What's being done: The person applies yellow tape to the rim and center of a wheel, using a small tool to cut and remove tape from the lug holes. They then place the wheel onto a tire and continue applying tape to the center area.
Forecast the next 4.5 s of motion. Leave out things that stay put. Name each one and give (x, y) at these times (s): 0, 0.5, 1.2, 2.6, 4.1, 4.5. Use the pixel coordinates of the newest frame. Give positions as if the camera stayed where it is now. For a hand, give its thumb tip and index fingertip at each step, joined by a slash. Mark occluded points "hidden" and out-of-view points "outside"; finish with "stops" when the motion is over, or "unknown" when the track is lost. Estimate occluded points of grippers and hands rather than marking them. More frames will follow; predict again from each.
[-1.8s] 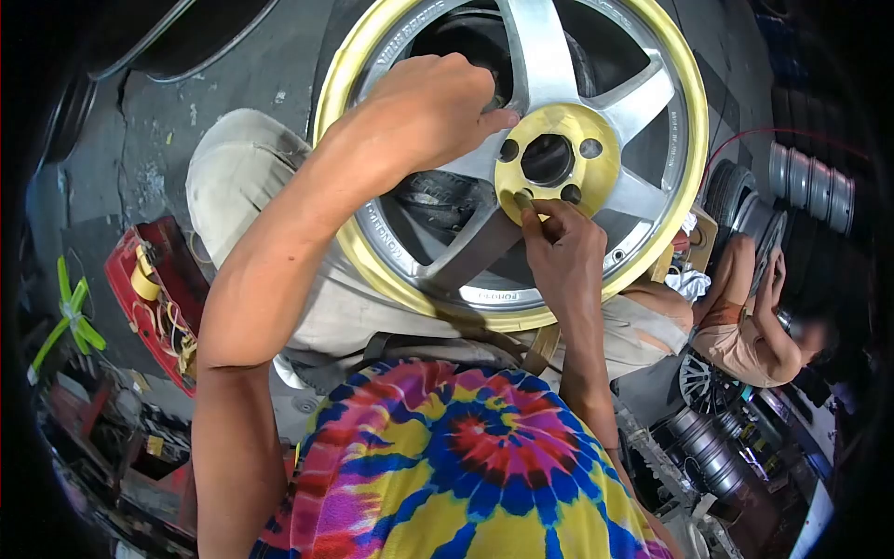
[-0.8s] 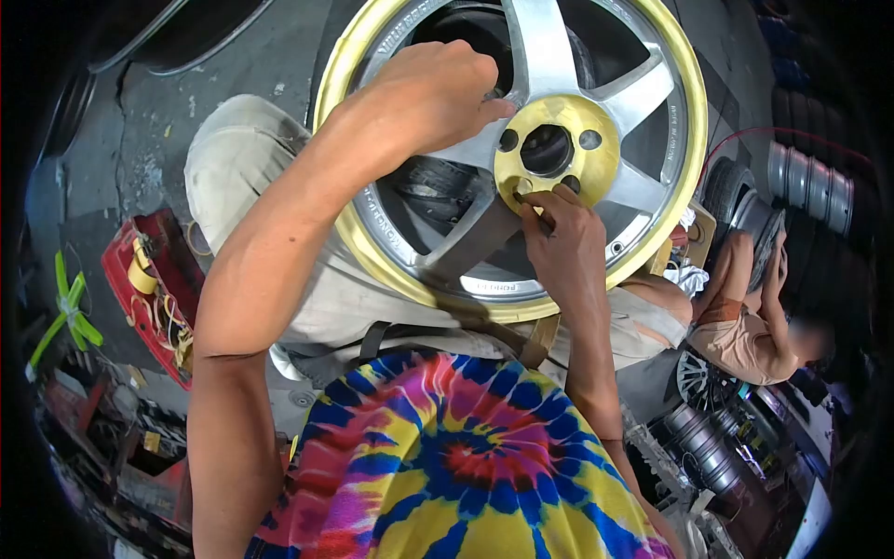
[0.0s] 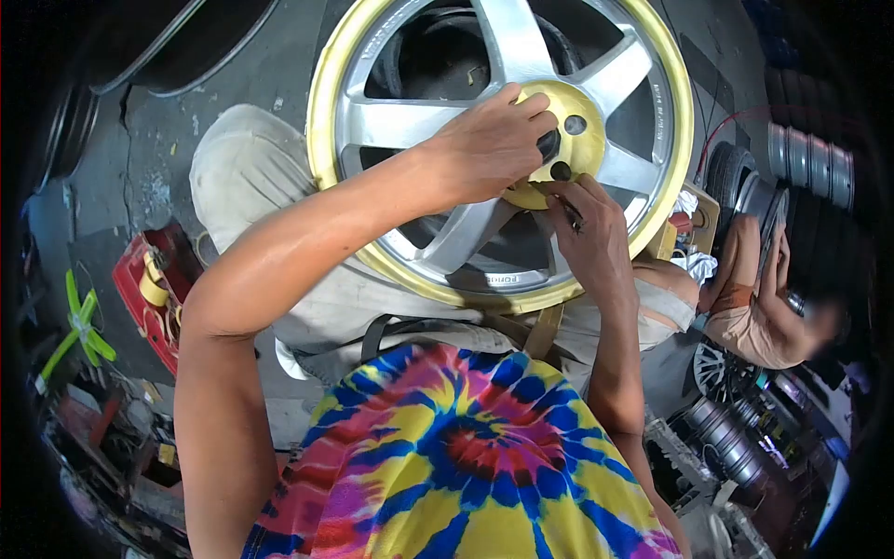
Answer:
silver wheel rim with yellow tape: (517, 129) (532, 129) (528, 128) (527, 129) (536, 135) (525, 132)
small metal cutter blade: (566, 208) (559, 199) (541, 193) (557, 201) (579, 147) (554, 127)
left hand: (509, 170)/(509, 164) (504, 176)/(510, 176) (503, 176)/(504, 176) (500, 177)/(508, 174) (482, 49)/(471, 41) (457, 64)/(459, 55)
right hand: (554, 200)/(551, 189) (552, 197)/(549, 182) (537, 195)/(536, 192) (541, 200)/(537, 199) (556, 139)/(564, 147) (535, 117)/(540, 107)

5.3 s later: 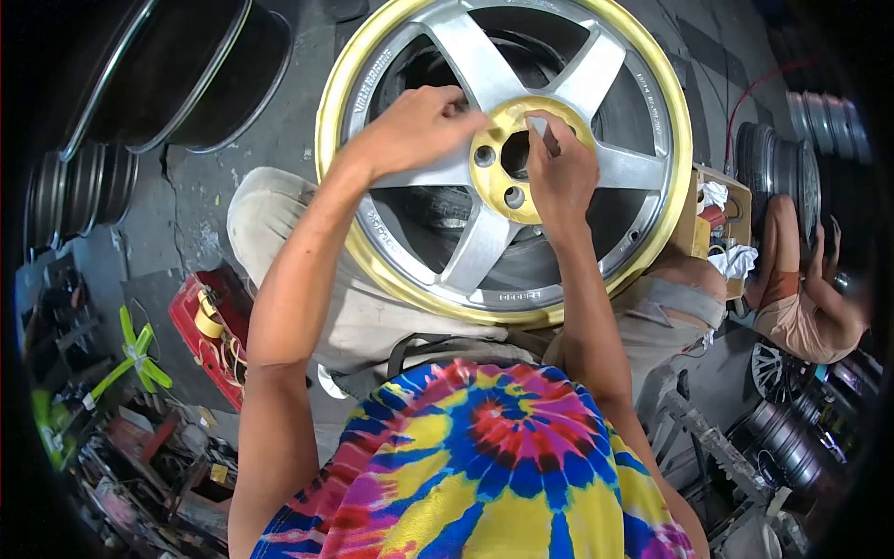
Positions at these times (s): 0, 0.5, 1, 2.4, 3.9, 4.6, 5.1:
small metal cutter blade: (545, 136) (567, 137) (540, 127) (546, 140) (675, 242) (623, 4) (542, 147)
left hand: (478, 113)/(465, 112) (508, 120)/(460, 127) (508, 118)/(459, 121) (510, 119)/(460, 122) (502, 140)/(429, 156) (533, 241)/(485, 226) (506, 285)/(478, 264)
right hand: (532, 140)/(532, 119) (550, 133)/(554, 134) (544, 129)/(536, 111) (535, 130)/(535, 115) (651, 224)/(651, 234) (593, 3)/outside (544, 161)/(523, 132)

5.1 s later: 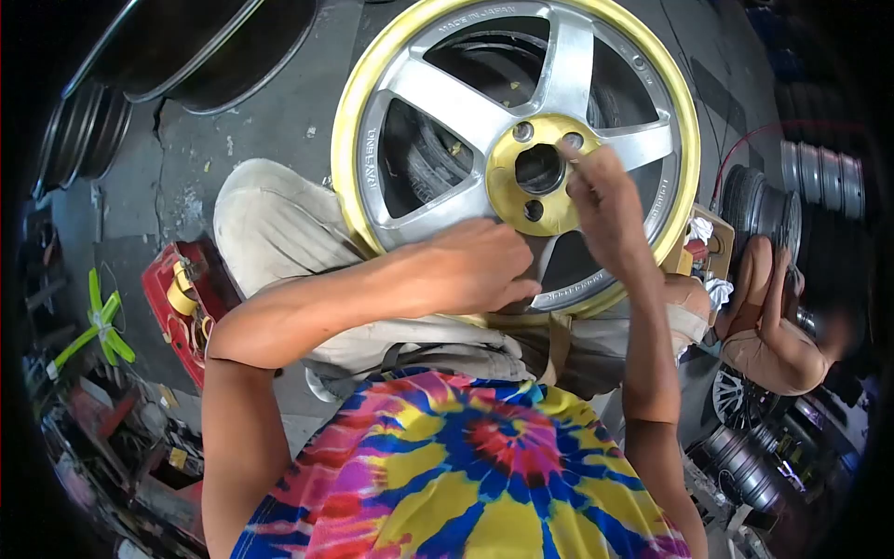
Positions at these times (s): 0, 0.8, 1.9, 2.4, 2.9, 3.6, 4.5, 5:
small metal cutter blade: (576, 170) (528, 190) (525, 197) (517, 195) (695, 219) hidden (547, 236) (536, 239)
left hand: (526, 297)/(497, 273) (505, 243)/(481, 224) (498, 239)/(479, 223) (503, 226)/(491, 213) (526, 69)/(484, 57) (508, 88)/(437, 107) (500, 145)/(462, 135) (496, 150)/(455, 142)
right hand: (574, 183)/(561, 153) (529, 193)/(525, 173) (517, 200)/(519, 185) (513, 205)/(517, 197) (704, 216)/(697, 220) (695, 193)/(686, 193) (541, 233)/(550, 228) (528, 227)/(536, 227)

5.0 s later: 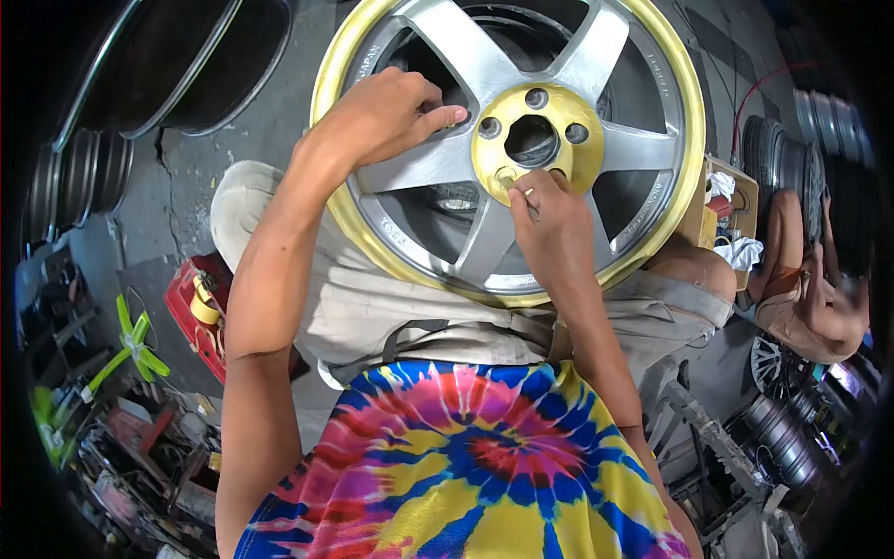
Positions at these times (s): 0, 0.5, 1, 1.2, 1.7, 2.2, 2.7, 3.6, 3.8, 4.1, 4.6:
small metal cutter blade: (528, 205) (520, 190) (508, 193) (516, 193) (523, 199) (524, 201) (568, 189) (532, 190) (532, 191) (531, 195) (527, 197)
left hand: (464, 118)/(426, 117) (459, 120)/(428, 111) (459, 119)/(429, 109) (456, 119)/(424, 109) (456, 120)/(422, 110) (452, 113)/(422, 106) (506, 168)/(505, 153) (505, 173)/(502, 165) stops
right hand: (518, 193)/(526, 192) (510, 191)/(519, 189) (499, 190)/(506, 186) (509, 191)/(511, 187) (515, 200)/(519, 192) (515, 200)/(514, 195) (569, 200)/(573, 186) (528, 196)/(532, 187) (529, 198)/(531, 190) (524, 199)/(526, 189) (513, 192)/(524, 186)

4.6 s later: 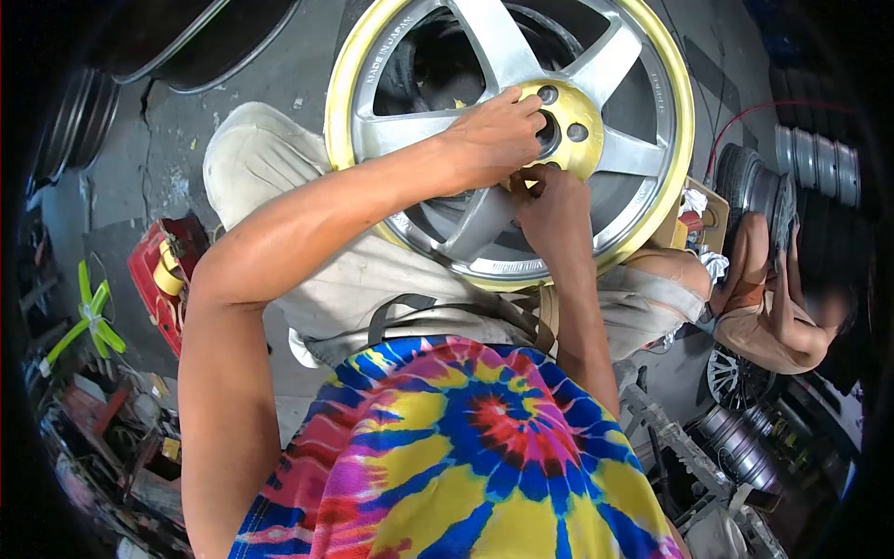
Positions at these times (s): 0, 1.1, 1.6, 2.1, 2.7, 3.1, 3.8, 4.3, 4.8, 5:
small metal cutter blade: (525, 184) (599, 170) (582, 121) (564, 115) (555, 116) (564, 119) (602, 133) (589, 128) (577, 123) (573, 119)
left hand: (505, 156)/(507, 154) (489, 46)/(479, 39) (449, 77)/(444, 71) (441, 83)/(450, 77) (428, 78)/(447, 74) (445, 67)/(455, 59) (461, 49)/(461, 52) (534, 175)/(558, 145) (550, 179)/(553, 139) (550, 173)/(551, 136)
right hand: (514, 178)/(522, 174) (598, 170)/(595, 162) (597, 135)/(588, 115) (592, 132)/(573, 111) (579, 127)/(566, 111) (589, 132)/(577, 117) (600, 138)/(598, 123) (600, 138)/(594, 123) (600, 137)/(590, 121) (599, 133)/(588, 119)

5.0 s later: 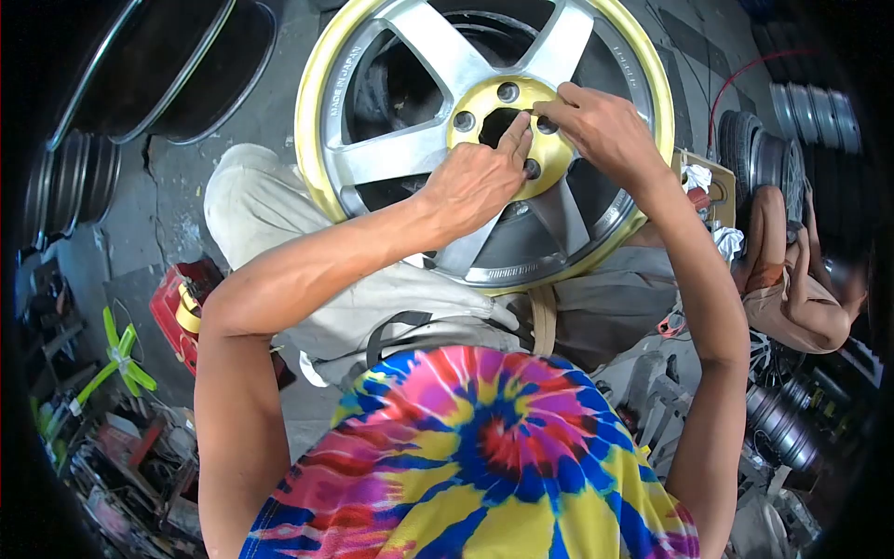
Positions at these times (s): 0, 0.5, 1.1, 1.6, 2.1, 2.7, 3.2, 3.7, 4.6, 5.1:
small metal cutter blade: (535, 113) (527, 118) (539, 119) (530, 126) (535, 114) (536, 114) (542, 134) (555, 145) (546, 139) (554, 150)
left hand: (523, 173)/(519, 135) (515, 167)/(512, 133) (507, 169)/(518, 131) (506, 170)/(513, 135) (509, 180)/(520, 148) (498, 178)/(517, 145) (498, 166)/(518, 130) stops
right hand: (564, 122)/(550, 110) (550, 128)/(540, 122) (567, 132)/(551, 114) (553, 136)/(539, 126) (559, 120)/(544, 106) (554, 118)/(544, 109) (560, 147)/(549, 130) (554, 150)/(553, 132) (560, 148)/(546, 128) (561, 162)/(553, 143)

